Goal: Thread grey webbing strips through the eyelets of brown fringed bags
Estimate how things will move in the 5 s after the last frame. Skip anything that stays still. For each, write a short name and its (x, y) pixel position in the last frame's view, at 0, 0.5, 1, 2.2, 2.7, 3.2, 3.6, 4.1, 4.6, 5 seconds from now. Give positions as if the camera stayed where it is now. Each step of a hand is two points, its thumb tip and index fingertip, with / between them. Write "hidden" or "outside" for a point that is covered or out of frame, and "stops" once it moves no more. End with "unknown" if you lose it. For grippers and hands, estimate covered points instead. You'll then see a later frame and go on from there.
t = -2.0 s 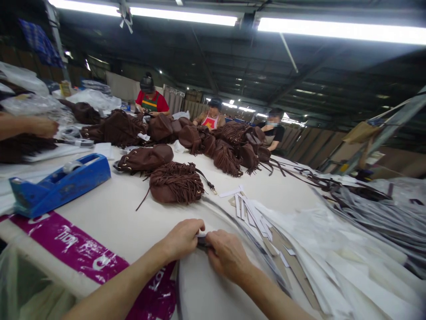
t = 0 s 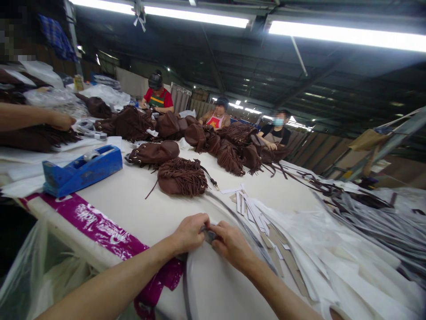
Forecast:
grey webbing strap: (209, 236) (210, 234) (213, 231) (213, 237) (207, 257) (215, 264) (210, 260) (230, 305) (217, 301) (226, 304)
left hand: (201, 234)/(208, 231) (205, 243)/(209, 241) (206, 230)/(211, 231) (209, 228)/(207, 232) (196, 253)/(194, 263) (203, 313)/outside (219, 311)/outside (222, 309)/(224, 318) (201, 285)/(228, 288) (221, 285)/(216, 293)
right hand: (218, 241)/(209, 237) (217, 240)/(210, 237) (220, 236)/(216, 228) (218, 251)/(218, 230) (219, 290)/(223, 310) (207, 285)/(203, 298) (216, 285)/(210, 283) outside/(229, 307) outside outside/(227, 314)

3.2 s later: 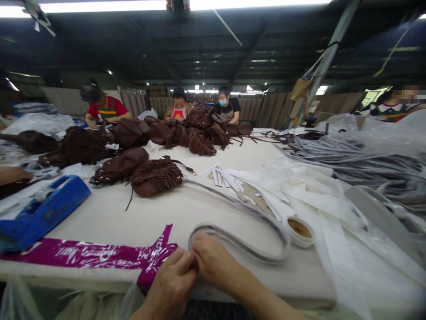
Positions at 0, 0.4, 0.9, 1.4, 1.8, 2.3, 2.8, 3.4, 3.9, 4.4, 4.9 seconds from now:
grey webbing strap: (198, 233) (194, 232) (216, 255) (205, 257) (216, 256) (221, 242) (219, 245) (220, 236) (225, 238) (221, 234) (221, 237)
left hand: (194, 270)/(194, 285) (209, 263)/(210, 276) (212, 261)/(213, 265) (189, 253)/(209, 244) (207, 246)/(206, 253) (219, 253)/(218, 257) (203, 244)/(211, 238) (204, 237)/(210, 242) (215, 243)/(222, 248) (207, 238)/(219, 229) (215, 237)/(218, 245)
right hand: (197, 251)/(196, 261) (204, 247)/(198, 248) (220, 272)/(214, 256) (214, 270)/(216, 274) (229, 264)/(219, 263) (233, 260)/(226, 259) (221, 253)/(224, 251) (224, 244)/(221, 245) (230, 252)/(224, 247) (228, 240)/(226, 244) (231, 247)/(222, 243)

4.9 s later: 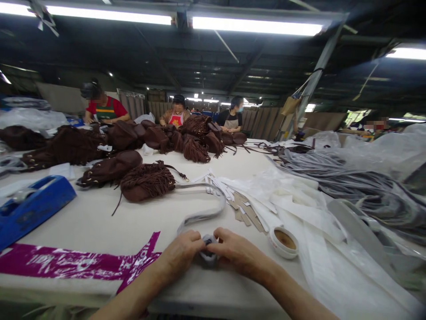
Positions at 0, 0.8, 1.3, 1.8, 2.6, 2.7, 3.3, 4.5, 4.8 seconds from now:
grey webbing strap: (208, 247) (203, 235) (205, 238) (205, 239) (201, 232) (202, 232) (199, 230) (201, 234) (201, 235)
left hand: (203, 247)/(205, 256) (199, 247)/(202, 251) (193, 248)/(203, 243) (197, 241)/(196, 248) (195, 245)/(199, 248) (196, 244)/(198, 249) (192, 243)/(201, 235) (195, 244)/(201, 244) (194, 241)/(198, 245)
right hand: (218, 258)/(209, 254) (208, 246)/(206, 247) (211, 246)/(211, 250) (210, 245)/(212, 244) (206, 242)/(201, 242) (206, 246)/(203, 243) (206, 240)/(203, 243) (203, 245)/(203, 244) (208, 244)/(210, 245)

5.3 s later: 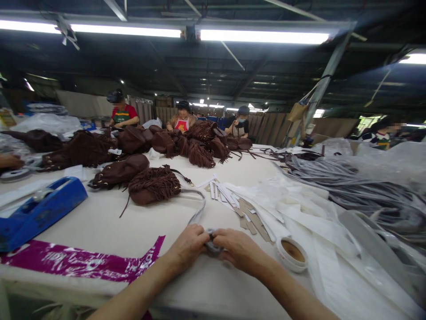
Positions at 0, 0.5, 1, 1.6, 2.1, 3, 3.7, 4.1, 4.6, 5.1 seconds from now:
grey webbing strap: (212, 241) (217, 236) (217, 236) (220, 236) (217, 219) (221, 226) (217, 220) (217, 220) (211, 216) (210, 221)
left hand: (206, 246)/(207, 245) (207, 233)/(213, 231) (208, 242)/(224, 227) (211, 232)/(221, 227) (210, 222)/(213, 222) (218, 229)/(217, 232) (213, 224)/(213, 225) (200, 216)/(206, 213) (198, 216)/(204, 215) (192, 214)/(195, 219)
right hand: (216, 251)/(215, 249) (223, 251)/(220, 249) (221, 229)/(220, 226) (228, 243)/(228, 245) (223, 226)/(221, 224) (232, 235)/(230, 236) (223, 229)/(217, 227) (220, 230)/(218, 229) (212, 224)/(211, 224) (215, 230)/(212, 231)

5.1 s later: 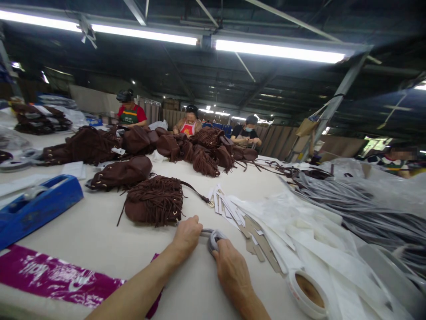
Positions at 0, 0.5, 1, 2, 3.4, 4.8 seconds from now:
grey webbing strap: (215, 241) (214, 234) (217, 246) (210, 219) (191, 192) (200, 211)
brown fringed bag: (154, 202) (156, 214) (155, 213) (154, 219) (148, 228) (148, 228)
small paper strip: hidden hidden hidden hidden (216, 195) (204, 214)
left hand: (195, 230)/(198, 236) (207, 245)/(218, 236) (209, 244)/(212, 248) (212, 216)/(211, 221) (187, 191)/(191, 194) (200, 213)/(201, 211)
right hand: (219, 253)/(217, 253) (217, 239)/(213, 241) (221, 237)/(211, 230) (214, 211)/(211, 199) (216, 200)/(217, 201) (203, 212)/(206, 223)

